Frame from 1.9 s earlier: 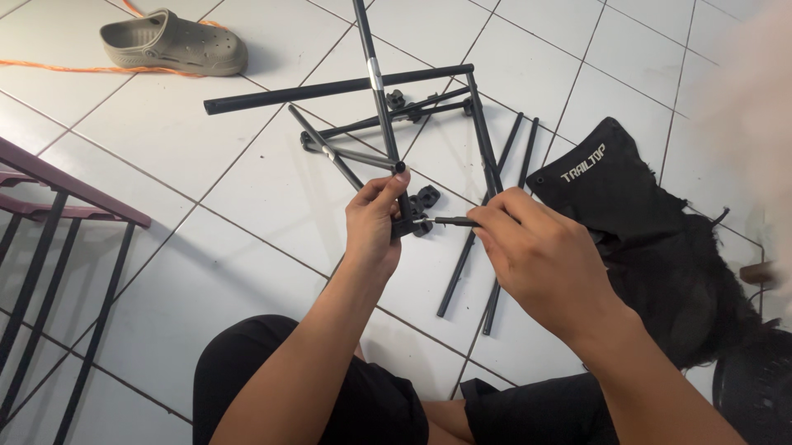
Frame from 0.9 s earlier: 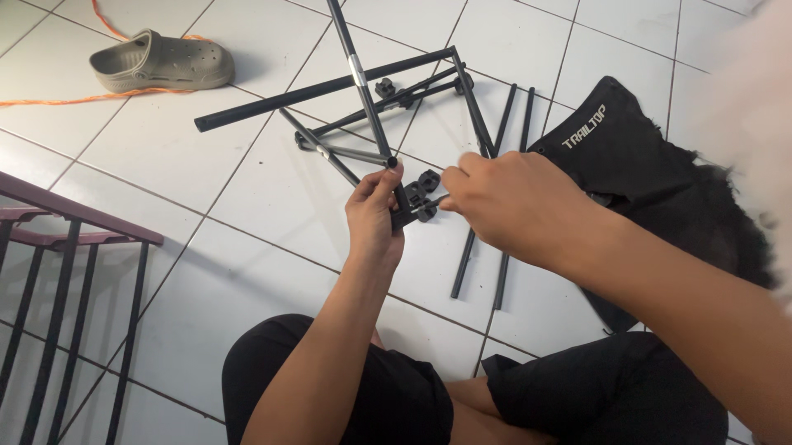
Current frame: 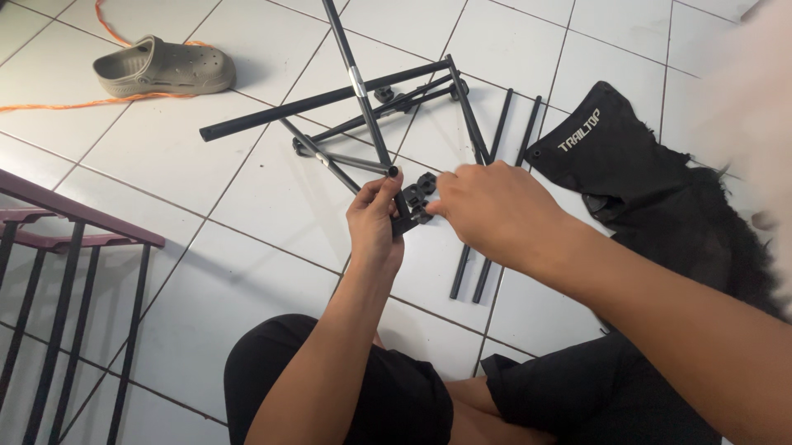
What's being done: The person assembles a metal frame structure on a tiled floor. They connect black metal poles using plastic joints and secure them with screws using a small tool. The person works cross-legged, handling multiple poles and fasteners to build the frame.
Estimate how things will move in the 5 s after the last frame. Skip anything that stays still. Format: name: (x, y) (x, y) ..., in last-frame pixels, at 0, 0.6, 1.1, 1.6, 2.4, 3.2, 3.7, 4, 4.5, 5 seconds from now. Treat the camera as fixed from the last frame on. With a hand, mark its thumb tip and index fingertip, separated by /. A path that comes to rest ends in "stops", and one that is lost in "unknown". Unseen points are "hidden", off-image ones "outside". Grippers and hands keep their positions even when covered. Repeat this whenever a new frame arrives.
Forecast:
black metal folding frame: (377, 130) (378, 133) (381, 134) (382, 133) (375, 131) (386, 134) (395, 138) (396, 136) (390, 152) (397, 147)
small black screwdriver: (433, 209) (441, 214) (436, 215) (438, 222) (440, 228) (438, 240) (485, 257) (523, 273) (524, 282) (525, 291)
left hand: (394, 173)/(393, 181) (395, 177)/(393, 184) (397, 180)/(394, 188) (400, 183)/(398, 192) (412, 187)/(408, 194) (427, 195)/(420, 202) (428, 201)/(420, 205) (412, 198)/(406, 199) (383, 221)/(375, 218) (353, 226)/(344, 215)
right hand: (433, 213)/(462, 204) (437, 225)/(458, 211) (432, 217)/(467, 225) (437, 226)/(463, 243) (459, 237)/(449, 218) (441, 242)/(464, 259) (482, 261)/(487, 266) (517, 281)/(520, 279) (472, 196)/(484, 183) (489, 151)/(491, 133)

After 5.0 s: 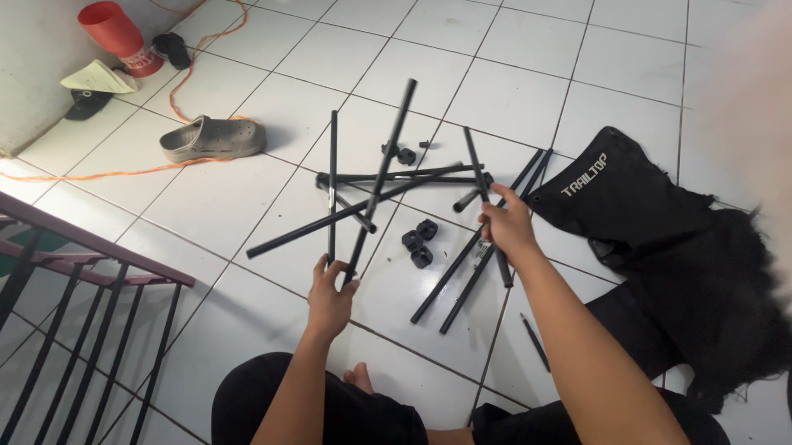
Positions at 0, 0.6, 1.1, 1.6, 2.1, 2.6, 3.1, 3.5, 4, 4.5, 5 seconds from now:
black metal folding frame: (396, 208) (383, 202) (386, 209) (387, 214) (391, 209) (391, 210) (403, 215) (405, 212) (414, 215) (419, 231) (413, 233)
left hand: (357, 281)/(349, 271) (318, 276)/(314, 272) (312, 285)/(315, 280) (323, 299)/(321, 298) (330, 299)/(330, 298) (335, 301)/(337, 300) (345, 303)/(351, 302) (349, 296)/(359, 294) (348, 301)/(355, 298) (348, 305)/(354, 307) (344, 305)/(350, 307)
right hand: (485, 206)/(490, 188) (496, 190)/(503, 193) (499, 175)/(502, 189) (494, 166)/(507, 187) (513, 165)/(517, 180) (506, 195)/(512, 201) (496, 203)/(510, 206) (493, 204)/(504, 209) (489, 202)/(499, 209) (492, 243)/(497, 229) (487, 256)/(489, 232)

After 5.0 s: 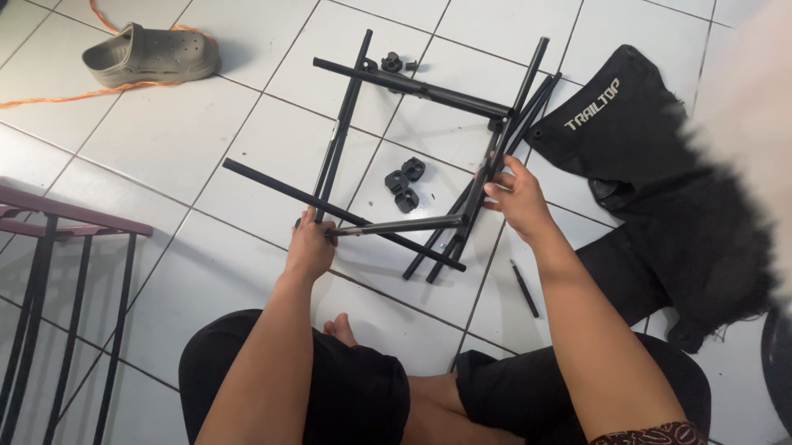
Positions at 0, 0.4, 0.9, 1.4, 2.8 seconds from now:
black metal folding frame: (403, 161) (402, 159) (394, 154) (387, 158) (384, 154)
black plastic joint: (406, 200) (406, 200) (406, 200) (406, 200) (417, 216)
left hand: (327, 242)/(334, 243) (331, 238)/(335, 232) (317, 237)/(330, 231) (312, 229)/(292, 203) (429, 239)/(413, 225)
right hand: (486, 187)/(490, 160) (481, 203)/(483, 183) (459, 241)/(473, 190) (445, 242)/(450, 213) (444, 230)/(449, 212)

